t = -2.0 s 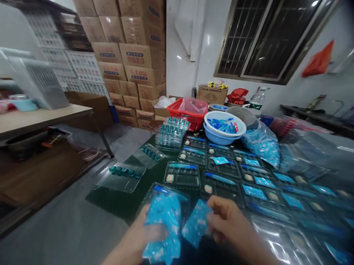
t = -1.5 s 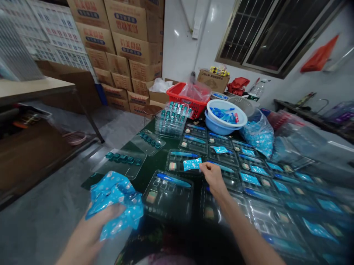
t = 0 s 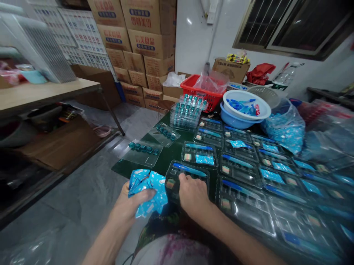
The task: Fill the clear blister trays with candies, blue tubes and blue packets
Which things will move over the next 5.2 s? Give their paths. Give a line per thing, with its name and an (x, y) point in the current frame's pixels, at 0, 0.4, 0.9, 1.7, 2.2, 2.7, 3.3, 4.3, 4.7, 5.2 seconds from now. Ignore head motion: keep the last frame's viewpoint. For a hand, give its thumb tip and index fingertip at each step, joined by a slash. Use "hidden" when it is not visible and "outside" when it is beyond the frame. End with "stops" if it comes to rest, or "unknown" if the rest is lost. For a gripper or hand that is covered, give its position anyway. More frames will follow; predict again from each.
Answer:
bunch of blue packets: (148, 191) (165, 201) (191, 195) (226, 187) (241, 189) (227, 174) (250, 199) (216, 173) (201, 168) (199, 165)
blue packet: hidden (181, 190) (250, 180) (247, 207) stops
blue packet: hidden hidden hidden hidden (257, 197) (247, 168) (242, 172) stops
blue packet: hidden hidden hidden hidden hidden hidden (245, 177) (240, 149) (243, 152) (243, 152)
blue packet: (237, 144) (237, 144) (237, 144) (237, 144) (237, 144) (237, 144) (237, 144) (237, 144) (237, 142) (209, 138)
left hand: (157, 191)/(155, 185) (174, 203)/(171, 200) unknown
right hand: (187, 188)/(182, 185) (184, 190)/(182, 190) (271, 179)/(274, 182) (273, 210)/(268, 203) (269, 197)/(269, 206) (262, 166)/(261, 172) (250, 173)/(253, 181) (244, 144)/(241, 135) (242, 144)/(240, 138) (212, 138)/(213, 139)

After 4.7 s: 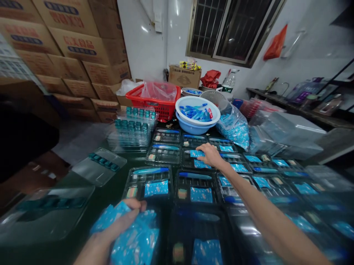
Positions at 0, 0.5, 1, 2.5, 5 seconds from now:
bunch of blue packets: (128, 233) (127, 229) (121, 218) hidden (147, 210)
blue packet: (196, 154) (165, 158) (170, 157) stops
blue packet: hidden hidden (143, 219) (173, 136) (171, 136)
left hand: (143, 208)/(134, 208) (132, 199)/(131, 196) (130, 200)/(125, 195) unknown
right hand: (200, 157)/(197, 150) (165, 160)/(167, 160) (145, 214)/(149, 210) (176, 133)/(177, 136) (205, 141)/(206, 140)

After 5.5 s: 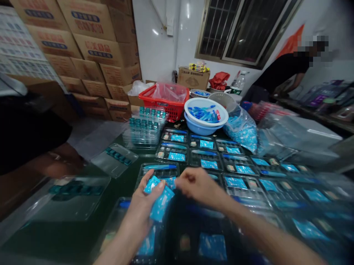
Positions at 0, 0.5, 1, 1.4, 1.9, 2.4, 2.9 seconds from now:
bunch of blue packets: (159, 197) (178, 204) (198, 212) (228, 242) (244, 259) outside outside
blue packet: hidden (209, 198) (278, 218) (255, 221) (288, 235) stops
right hand: (179, 177)/(182, 181) (209, 202)/(213, 202) (295, 221)/(288, 216) (267, 219)/(263, 210) (257, 244)/(252, 239) (271, 249)/(266, 245) (264, 247)/(266, 245)

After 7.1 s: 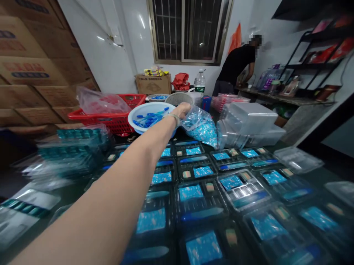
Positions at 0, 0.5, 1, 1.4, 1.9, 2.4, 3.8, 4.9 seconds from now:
clear blister lid with teal inserts: (25, 215) (25, 215) outside outside outside hidden outside outside
left hand: (197, 99)/(201, 107) outside outside unknown

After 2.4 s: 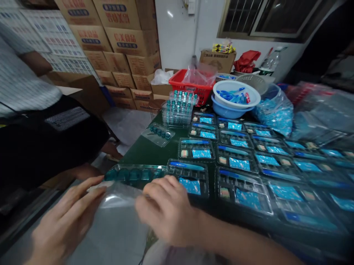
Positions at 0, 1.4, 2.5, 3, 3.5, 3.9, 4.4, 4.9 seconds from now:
clear blister lid with teal inserts: (130, 188) (183, 161) (174, 186) (135, 166) stops
clear blister lid with teal inserts: (158, 134) (158, 134) (158, 134) (158, 134) (157, 133) (147, 135) (155, 152) (172, 132)
clear blister tray with candy and blue tube: (187, 179) (187, 179) (175, 189) (134, 167) stops
left hand: (104, 200)/(110, 188) (181, 171)/(177, 174) (179, 211)/(181, 172) (140, 130)/(138, 131) (141, 131)/(139, 133) (132, 130)/(132, 132) (134, 165)/(152, 134) (163, 123)/(183, 123)
right hand: (148, 203)/(142, 206) (208, 157)/(204, 154) (189, 174)/(188, 177) (176, 153)/(175, 159) (156, 146)/(158, 143) (156, 144)/(155, 145) (166, 182)/(161, 184) (198, 175)/(197, 161)

